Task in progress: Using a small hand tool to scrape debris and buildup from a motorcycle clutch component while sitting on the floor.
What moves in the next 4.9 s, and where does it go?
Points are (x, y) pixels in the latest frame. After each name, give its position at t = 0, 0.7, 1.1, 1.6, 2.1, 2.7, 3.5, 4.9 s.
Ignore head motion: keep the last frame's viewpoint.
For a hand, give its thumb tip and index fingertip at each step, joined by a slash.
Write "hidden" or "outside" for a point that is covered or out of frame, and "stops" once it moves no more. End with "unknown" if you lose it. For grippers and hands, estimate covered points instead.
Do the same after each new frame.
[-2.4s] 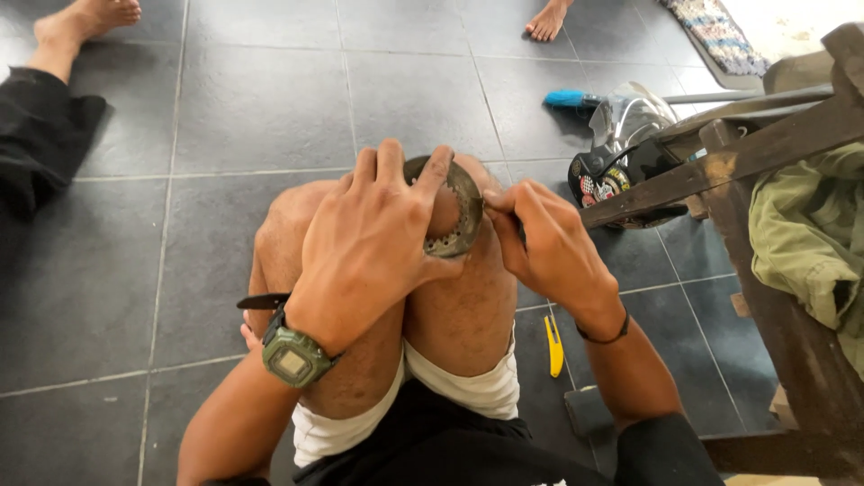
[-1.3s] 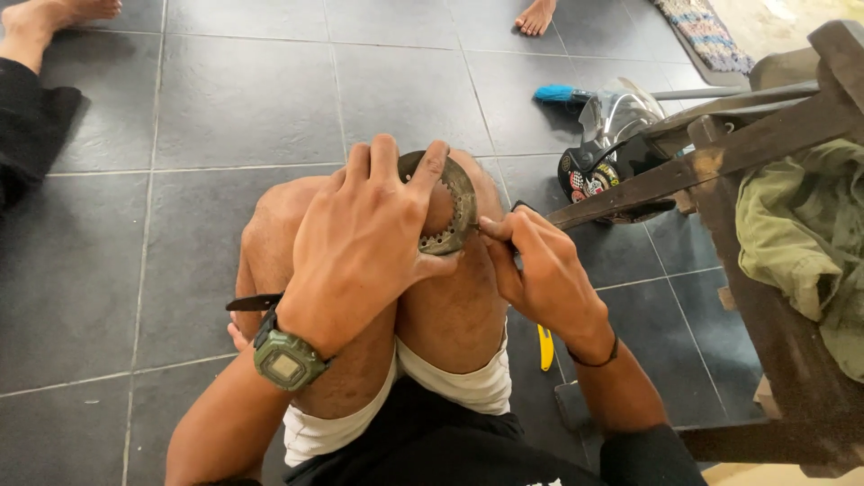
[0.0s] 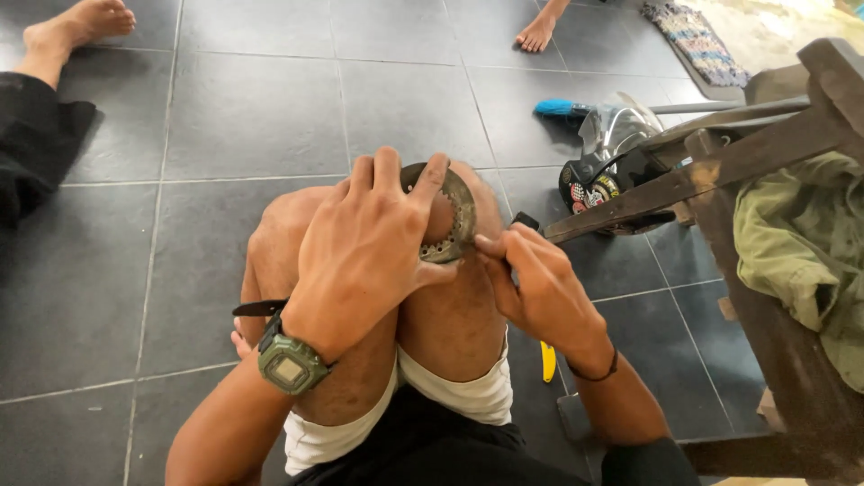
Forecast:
dark toothed clutch plate: (428, 212) (429, 212) (426, 211) (431, 211) (432, 212) (426, 210) (452, 247) (443, 259)
small thin metal scraper: (474, 243) (478, 222) (473, 240) (470, 243) (473, 232) (566, 253) (581, 221) (510, 255)
left hand: (448, 271)/(437, 155) (453, 273)/(436, 153) (450, 268)/(436, 152) (459, 263)/(434, 151) (449, 247)/(434, 151) (450, 255)/(428, 151) (475, 301)/(456, 172) (472, 316)/(428, 187)
right hand: (486, 254)/(488, 254) (487, 234)/(493, 239) (481, 251)/(482, 255) (478, 253)/(480, 253) (477, 245)/(487, 253) (570, 254)/(573, 254) (586, 227)/(592, 219) (507, 267)/(505, 246)

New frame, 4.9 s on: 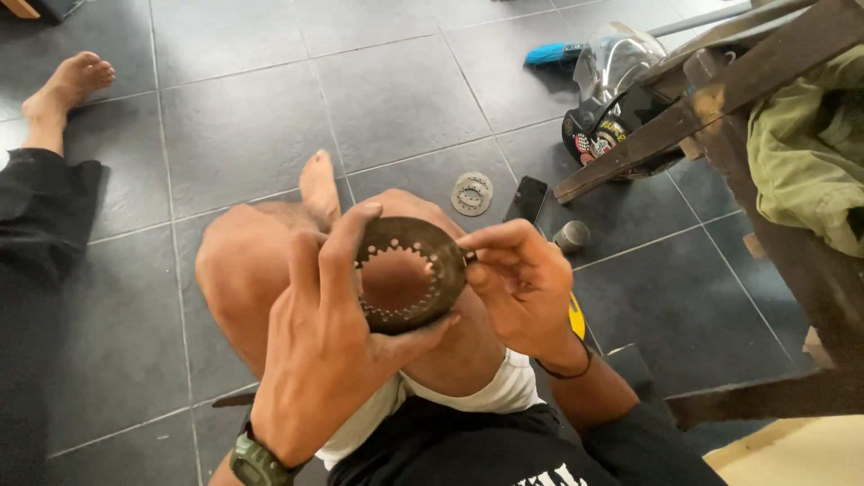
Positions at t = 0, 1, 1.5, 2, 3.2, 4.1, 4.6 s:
dark toothed clutch plate: (401, 275) (374, 263) (350, 277) (334, 270) stops
small thin metal scraper: (471, 257) (430, 239) (407, 253) (386, 258) stops
left hand: (447, 324)/(365, 208) (418, 280)/(344, 210) (392, 308)/(325, 225) (380, 285)/(300, 226) (384, 285)/(305, 226) (384, 293)/(290, 251) (379, 284)/(287, 238)
right hand: (468, 271)/(468, 246) (427, 246)/(422, 235) (410, 262)/(408, 244) (395, 260)/(396, 256) (393, 257)/(400, 253) (394, 267)/(391, 257) (389, 261)/(393, 254)

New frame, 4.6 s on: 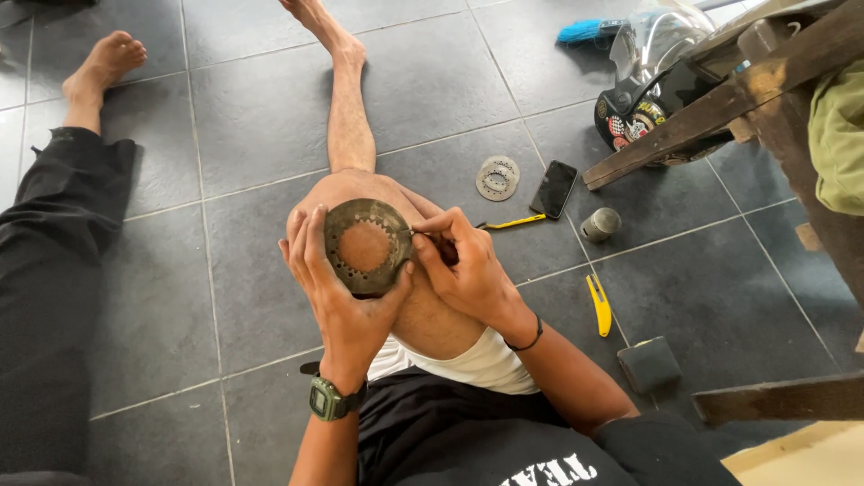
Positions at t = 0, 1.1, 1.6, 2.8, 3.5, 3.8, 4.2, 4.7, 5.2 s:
small thin metal scraper: (412, 232) (407, 227) (410, 235) (399, 214) (400, 199) (394, 209) (394, 208) (397, 202) (399, 212)
left hand: (408, 262)/(318, 213) (400, 259)/(319, 207) (400, 261)/(318, 209) (403, 264)/(317, 211) (396, 274)/(331, 201) (391, 273)/(337, 192) (414, 259)/(338, 186) (402, 260)/(341, 189) (397, 260)/(340, 189)
right hand: (419, 240)/(423, 233) (415, 232)/(430, 241) (418, 242)/(421, 243) (410, 220)/(415, 218) (412, 200)/(409, 198) (403, 209)/(411, 209) (402, 209)/(411, 213) (399, 205)/(407, 205) (409, 212)/(403, 214)

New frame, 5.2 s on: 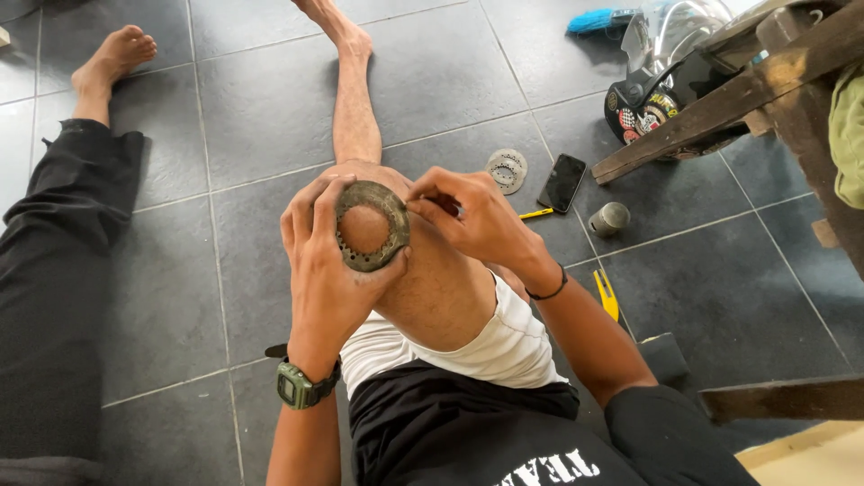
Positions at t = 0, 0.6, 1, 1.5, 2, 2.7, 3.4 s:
right hand: (416, 202)/(410, 204) (414, 195)/(414, 197) (420, 196)/(414, 197) (405, 184)/(406, 189) (410, 194)/(413, 198) (411, 191)/(411, 194) (416, 205)/(419, 206)

